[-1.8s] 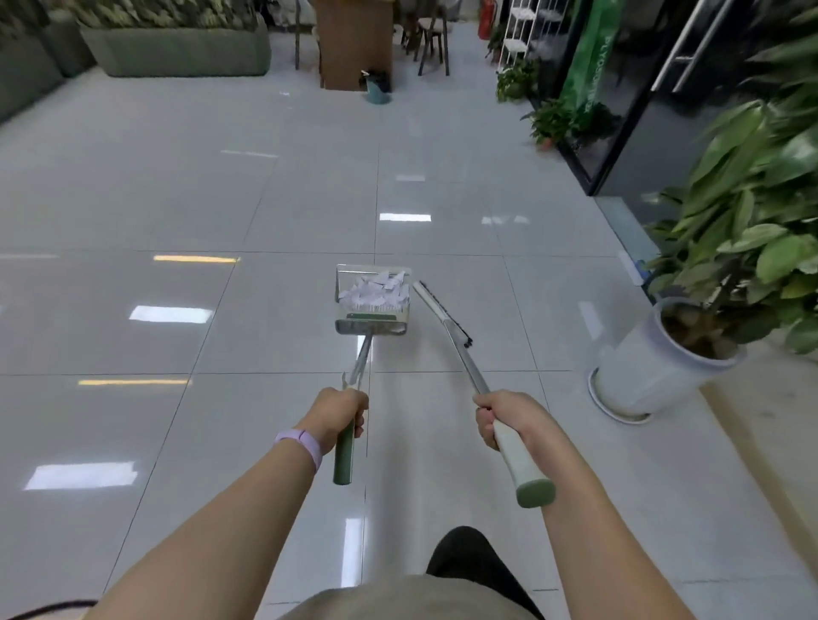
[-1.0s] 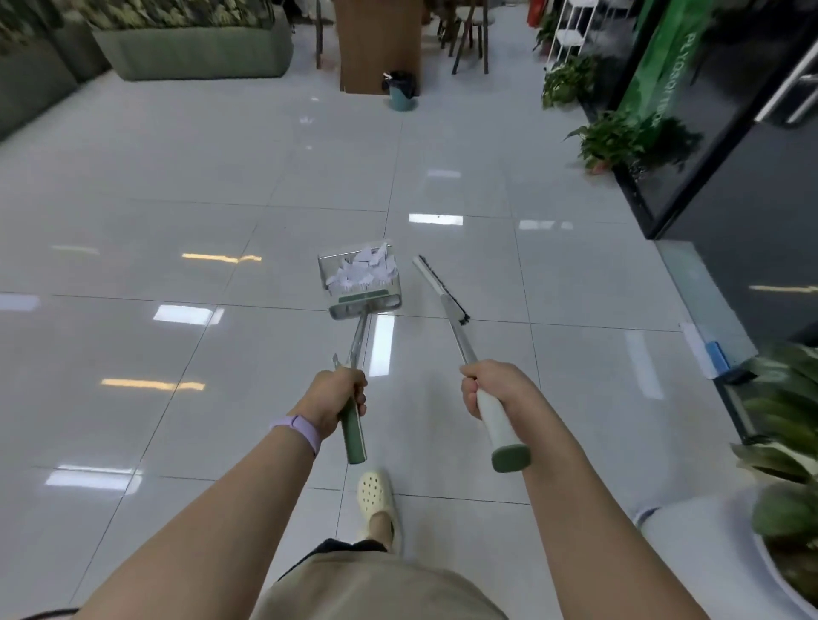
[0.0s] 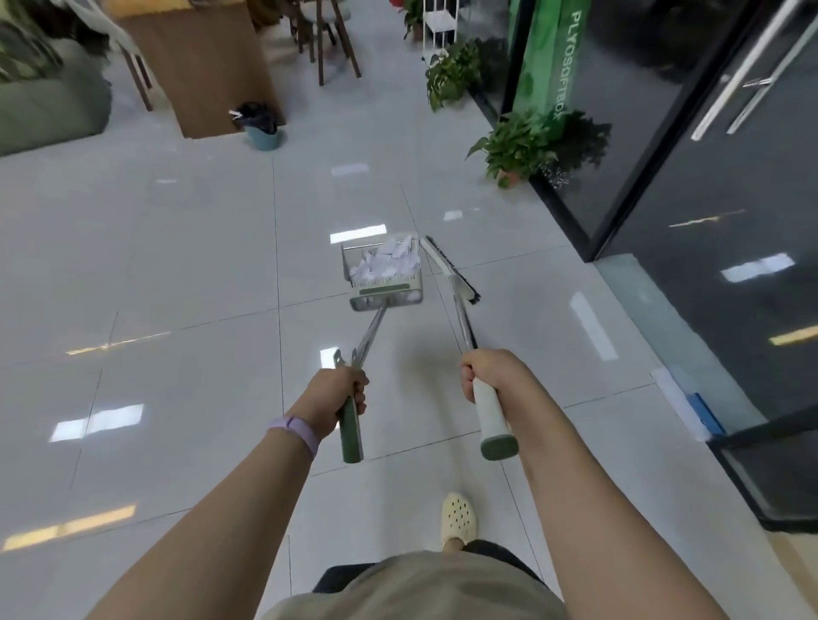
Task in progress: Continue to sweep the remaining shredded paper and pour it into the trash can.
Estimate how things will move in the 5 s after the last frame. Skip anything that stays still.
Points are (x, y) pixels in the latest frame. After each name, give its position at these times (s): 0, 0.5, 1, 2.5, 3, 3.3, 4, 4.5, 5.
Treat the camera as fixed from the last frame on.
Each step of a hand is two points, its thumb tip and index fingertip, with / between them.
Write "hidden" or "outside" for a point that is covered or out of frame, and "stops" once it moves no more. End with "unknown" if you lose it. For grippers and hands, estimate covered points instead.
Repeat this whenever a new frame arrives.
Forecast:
long-handled dustpan: (383, 281) (377, 176) (341, 73) outside outside outside outside outside outside
broom with green-tipped handle: (456, 291) (432, 173) (384, 64) outside outside outside outside outside outside
pile of shredded white paper: (386, 265) (374, 218) (352, 151) (237, 85) (221, 78) (224, 84) (235, 88) (246, 97) (252, 102)
left hand: (362, 387)/(364, 384) (378, 253)/(378, 252) (352, 129)/(352, 125) (253, 20)/(253, 18) (236, 2)/outside outside/(232, 1) outside/(234, 6) (230, 5)/(229, 11) (226, 5)/(224, 7)
right hand: (464, 375)/(461, 373) (442, 228)/(438, 223) (398, 112)/(396, 103) outside outside outside outside stops

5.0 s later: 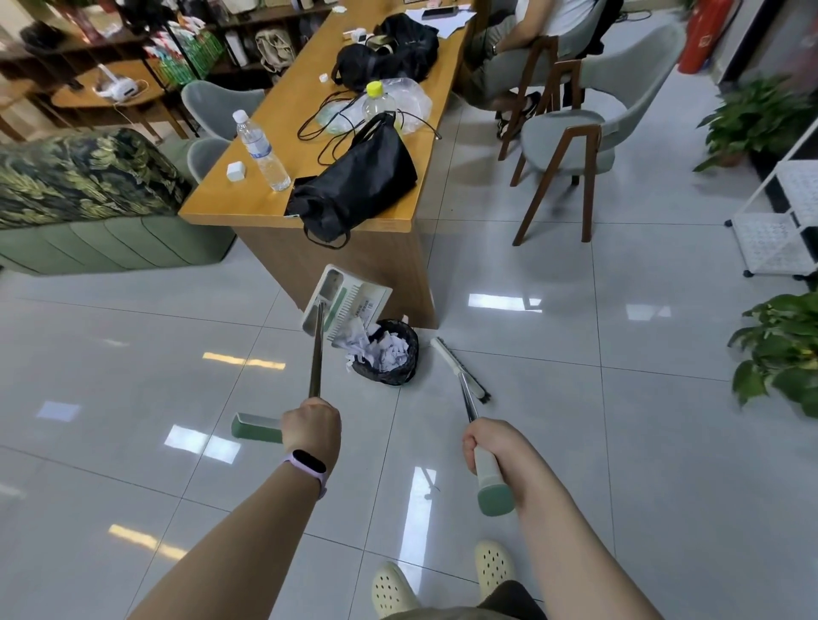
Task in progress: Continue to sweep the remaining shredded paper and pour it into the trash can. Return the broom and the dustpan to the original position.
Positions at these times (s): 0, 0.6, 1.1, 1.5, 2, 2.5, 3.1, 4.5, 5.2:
long-handled dustpan: (341, 308) (336, 297) (324, 326) (291, 340) (255, 329) (246, 329) (267, 307) (242, 431) (167, 439)
broom with green-tipped handle: (464, 384) (455, 381) (458, 390) (451, 387) (384, 376) (339, 354) (334, 335) (320, 539) (213, 469)
pile of shredded white paper: (383, 350) (457, 436) stops
left hand: (318, 424)/(318, 408) (307, 417)/(304, 397) (294, 429)/(287, 425) (268, 449)/(262, 446) (240, 409)/(237, 412) (216, 388)/(213, 392) (233, 359)/(234, 358) (196, 453)/(196, 451) (133, 465)/(125, 469)
right hand: (477, 449)/(475, 446) (464, 451)/(463, 451) (458, 453)/(463, 452) (460, 451)/(459, 450) (391, 431)/(385, 429) (327, 398)/(333, 396) (323, 367)/(329, 361) (278, 559)/(271, 552) (208, 512)/(208, 503)

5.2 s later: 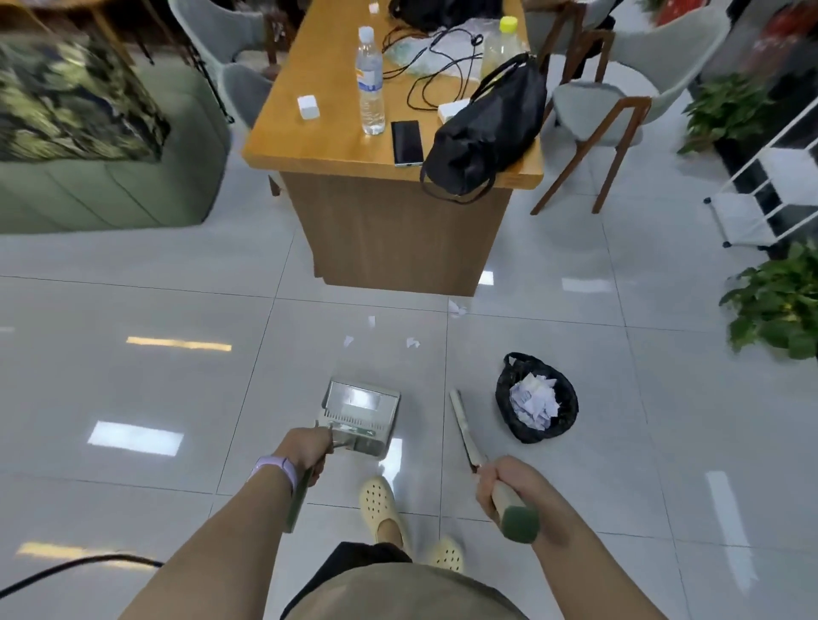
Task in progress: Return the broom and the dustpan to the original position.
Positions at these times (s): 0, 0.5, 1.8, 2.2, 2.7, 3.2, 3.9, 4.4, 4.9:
long-handled dustpan: (358, 418) (339, 368) (377, 329) (381, 334) (377, 337) (373, 338) (310, 347) (300, 353) (304, 378)
broom with green-tipped handle: (469, 441) (415, 317) (432, 330) (442, 307) (408, 336) (416, 328) (348, 292) (341, 346) (381, 358)
left hand: (323, 451)/(324, 457) (314, 393)/(309, 394) (347, 321)/(339, 331) (350, 331)/(341, 341) (347, 324)/(339, 333) (348, 332)/(340, 342) (289, 349)/(288, 363) (289, 354)/(285, 368) (300, 389)/(318, 416)
right hand: (486, 487)/(485, 477) (460, 368)/(464, 370) (498, 380)/(509, 378) (491, 351)/(506, 357) (450, 391)/(454, 414) (473, 388)/(485, 402) (388, 329)/(386, 339) (415, 365)/(426, 370) (439, 411)/(449, 430)

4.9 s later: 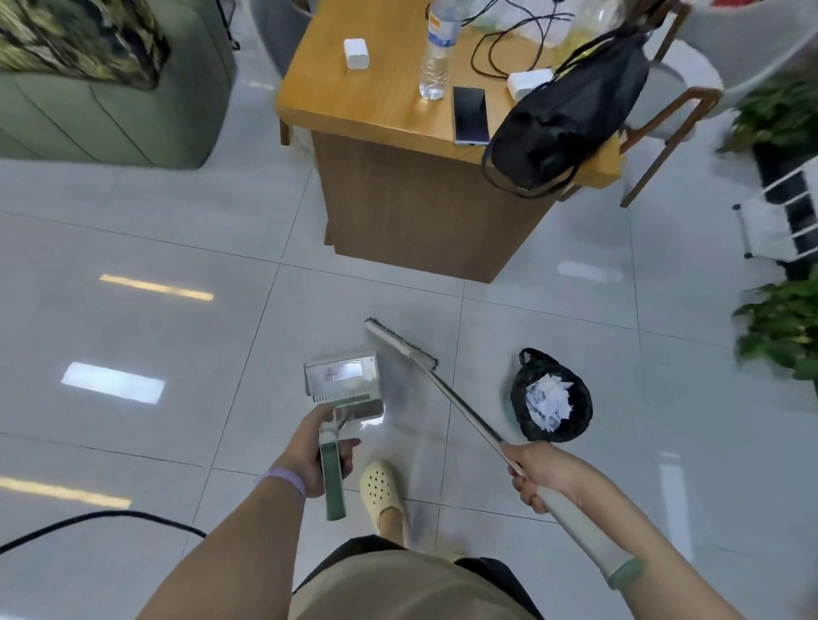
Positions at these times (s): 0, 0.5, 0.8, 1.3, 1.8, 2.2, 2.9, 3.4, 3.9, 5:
long-handled dustpan: (344, 390) (402, 375) (469, 342) (546, 344) (565, 382) (591, 380) (598, 386) (592, 363) (529, 332) (430, 357)
broom with green-tipped handle: (436, 378) (528, 410) (650, 438) (743, 536) (727, 583) (716, 605) (718, 612) (704, 606) (724, 555) (492, 391)
left hand: (341, 405)/(358, 433) (467, 473)/(458, 472) (542, 561)/(539, 557) outside outside outside (484, 588)/(487, 558) (478, 602)/(477, 609) (574, 580)/(570, 572) (456, 419)/(458, 452)
right hand: (500, 447)/(516, 474) (571, 518)/(586, 555) outside outside outside outside outside outside outside (508, 512)/(513, 511)

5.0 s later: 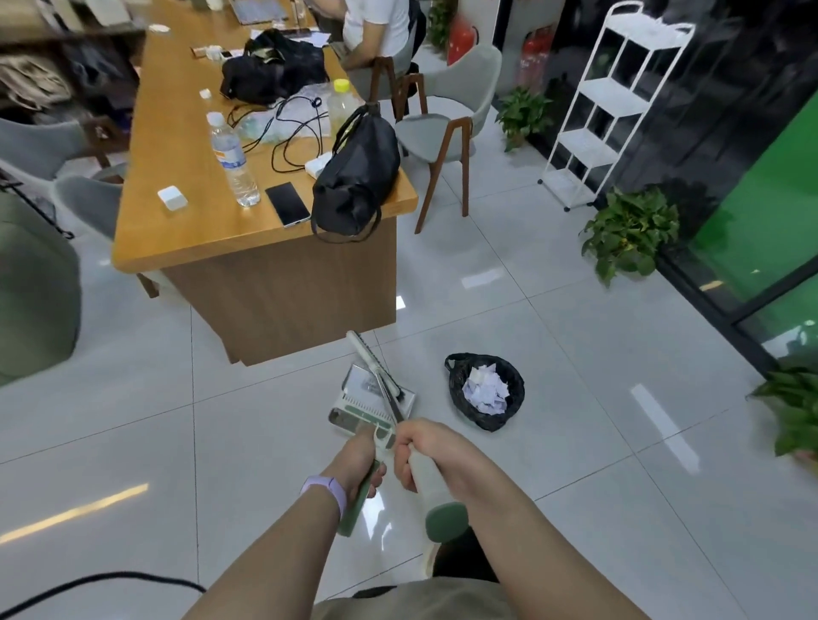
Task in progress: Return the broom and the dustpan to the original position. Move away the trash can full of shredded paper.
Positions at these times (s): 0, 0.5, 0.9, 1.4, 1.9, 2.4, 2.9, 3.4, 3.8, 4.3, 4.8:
long-handled dustpan: (369, 407) (393, 326) (377, 320) (360, 313) (342, 315) (335, 314) (378, 396) stops
broom with green-tipped handle: (383, 387) (401, 299) (396, 288) (361, 292) (335, 296) (344, 295) (330, 375) stops
left hand: (373, 428)/(388, 453) (409, 352)/(417, 366) unknown
right hand: (407, 457)/(401, 450) (414, 352)/(414, 349) (395, 331)/(391, 325) (359, 328)/(354, 333) (338, 335)/(337, 337) (363, 300)/(363, 315) (460, 374)/(487, 354) (540, 436)/(550, 420) (517, 427)/(532, 413) (497, 412)/(495, 423) (496, 414)/(496, 416)

